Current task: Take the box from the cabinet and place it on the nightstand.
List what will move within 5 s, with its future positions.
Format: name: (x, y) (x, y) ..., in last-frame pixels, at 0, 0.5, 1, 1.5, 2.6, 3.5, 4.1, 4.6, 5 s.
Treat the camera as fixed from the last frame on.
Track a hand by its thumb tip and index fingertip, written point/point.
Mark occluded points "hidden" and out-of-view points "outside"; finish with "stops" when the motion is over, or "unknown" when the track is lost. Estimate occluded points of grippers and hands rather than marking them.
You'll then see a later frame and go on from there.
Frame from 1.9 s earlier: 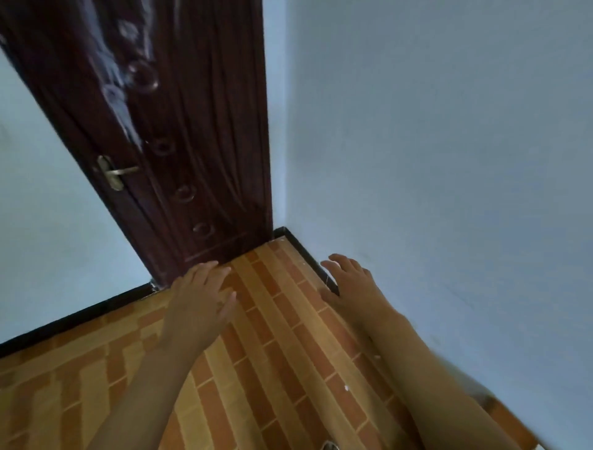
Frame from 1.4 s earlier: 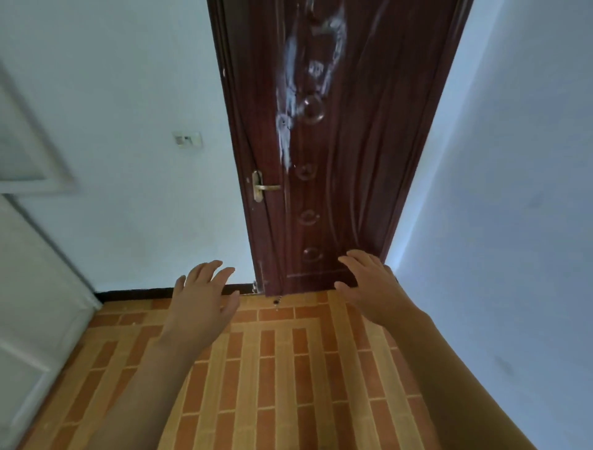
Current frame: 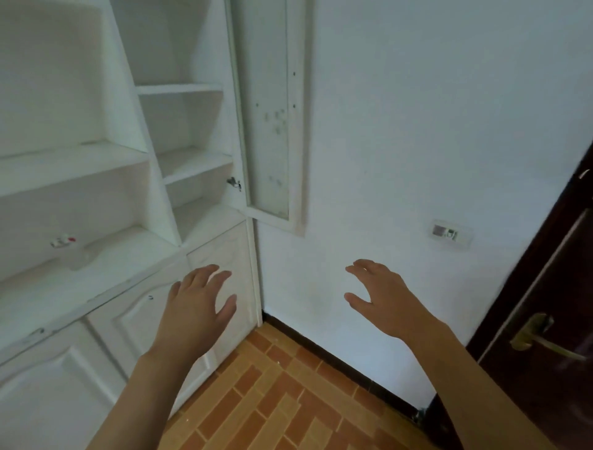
left hand: (234, 297)/(228, 274) (177, 232)/(171, 219) (184, 159)/(179, 144) (165, 95)/(162, 81) outside stops
right hand: (348, 290)/(349, 265) (273, 217)/(273, 198) (250, 148)/(246, 133) (217, 92)/(213, 73) outside outside outside outside outside

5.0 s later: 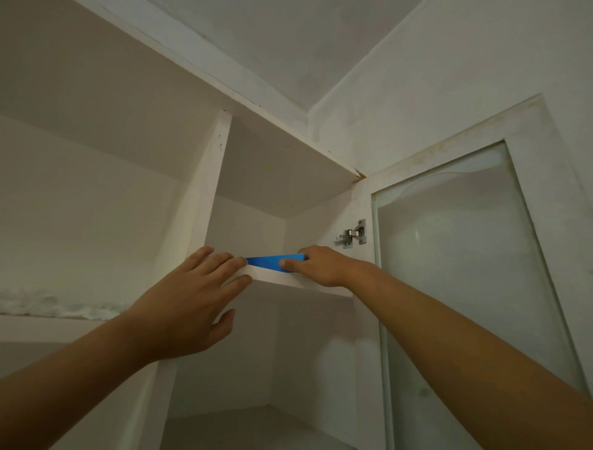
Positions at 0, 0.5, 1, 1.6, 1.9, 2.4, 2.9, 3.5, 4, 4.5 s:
blue and white Anker box: (278, 262) (294, 267) (325, 407) outside hidden hidden hidden hidden hidden hidden
left hand: (234, 312)/(241, 285) (232, 315)/(238, 286) outside/(262, 418) unknown
right hand: (281, 260)/(302, 272) (310, 294)/(331, 283) outside/(392, 402) unknown

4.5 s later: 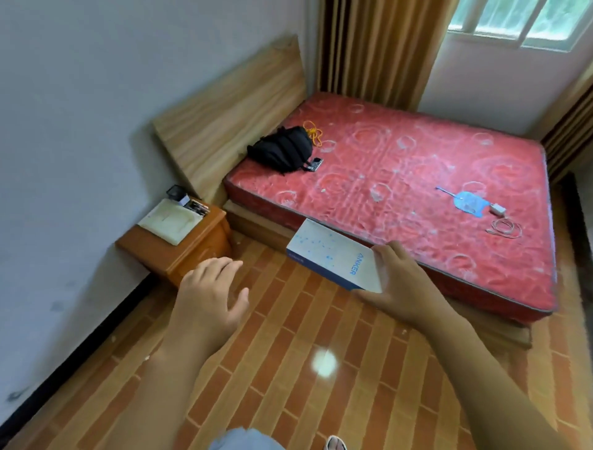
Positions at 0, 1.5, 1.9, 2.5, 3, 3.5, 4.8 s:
blue and white Anker box: (334, 256) (139, 152) (151, 164) (166, 207) (169, 218) (175, 219) (175, 219)
left hand: (245, 289)/(240, 266) (79, 172)/(79, 172) (101, 171)/(100, 172) (127, 203)/(129, 204) (134, 216)/(136, 215) (124, 201)/(126, 201) outside
right hand: (354, 293)/(370, 254) (139, 152)/(154, 142) (152, 161)/(164, 156) (163, 207)/(177, 198) (166, 222)/(181, 211) (163, 208)/(176, 198) (44, 161)/(39, 147)

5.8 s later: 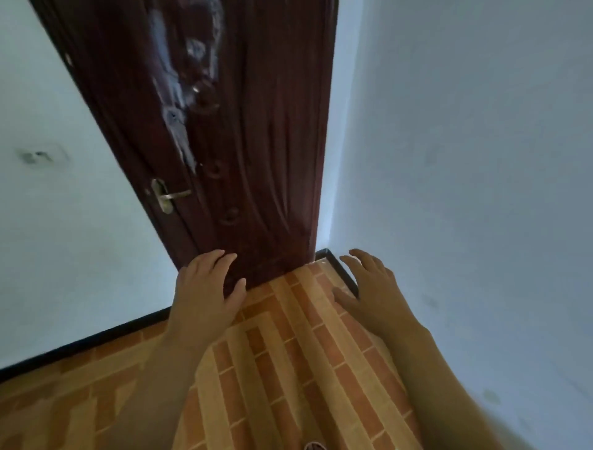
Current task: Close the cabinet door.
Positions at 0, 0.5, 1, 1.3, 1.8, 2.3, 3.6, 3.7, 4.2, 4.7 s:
left hand: (243, 277)/(234, 259) (50, 379)/(23, 371) unknown
right hand: (331, 282)/(338, 257) (158, 305)/(153, 280) outside unknown

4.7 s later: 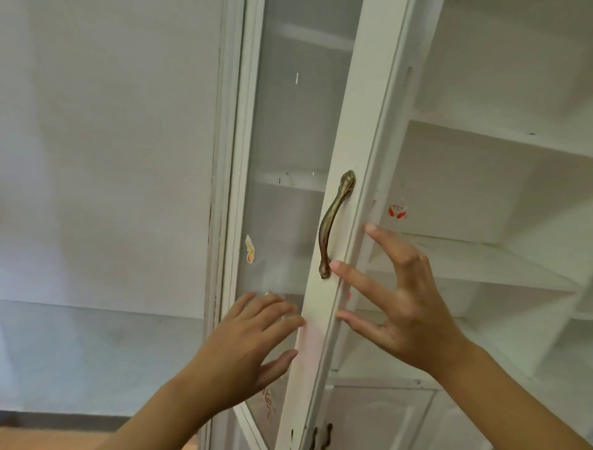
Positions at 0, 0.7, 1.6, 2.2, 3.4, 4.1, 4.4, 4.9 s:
white glass cabinet door with yellow and red stickers: (295, 190) (328, 178) (315, 167) (305, 173) (321, 244) hidden hidden hidden
left hand: (296, 353)/(302, 325) (346, 301)/(347, 278) (332, 261)/(340, 243) (323, 254)/(335, 236) (392, 356)/(398, 341) outside outside outside
right hand: (338, 305)/(339, 258) (390, 268)/(388, 236) (377, 250)/(377, 220) (371, 242)/(372, 216) (444, 389)/(447, 355) outside outside outside

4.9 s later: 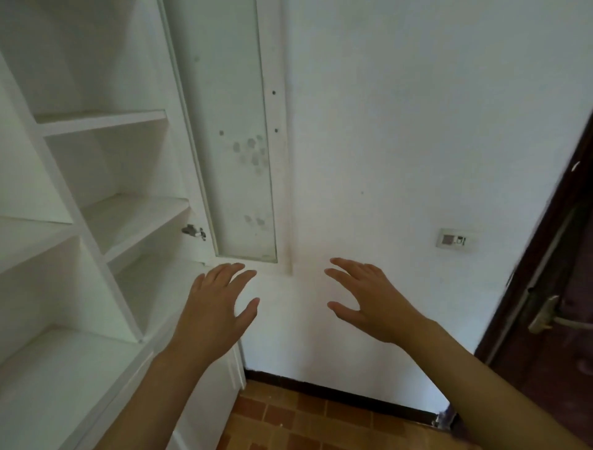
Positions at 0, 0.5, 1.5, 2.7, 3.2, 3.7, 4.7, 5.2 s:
white glass cabinet door with clustered stickers: (232, 116) (232, 116) (232, 116) (185, 120) (161, 117) (148, 111) (126, 111) (119, 110)
left hand: (256, 298)/(252, 274) (255, 229)/(253, 216) (282, 184)/(265, 178) (227, 210)/(208, 197) (188, 213)/(158, 196) (159, 216)/(139, 188) (107, 213)/(92, 191) (104, 209)/(91, 185)
right hand: (331, 302)/(327, 270) (300, 230)/(302, 212) (297, 174)/(289, 155) (237, 183)/(218, 159) (187, 165)/(165, 135) (160, 165)/(135, 137) (127, 189)/(103, 155) (119, 190)/(96, 155)

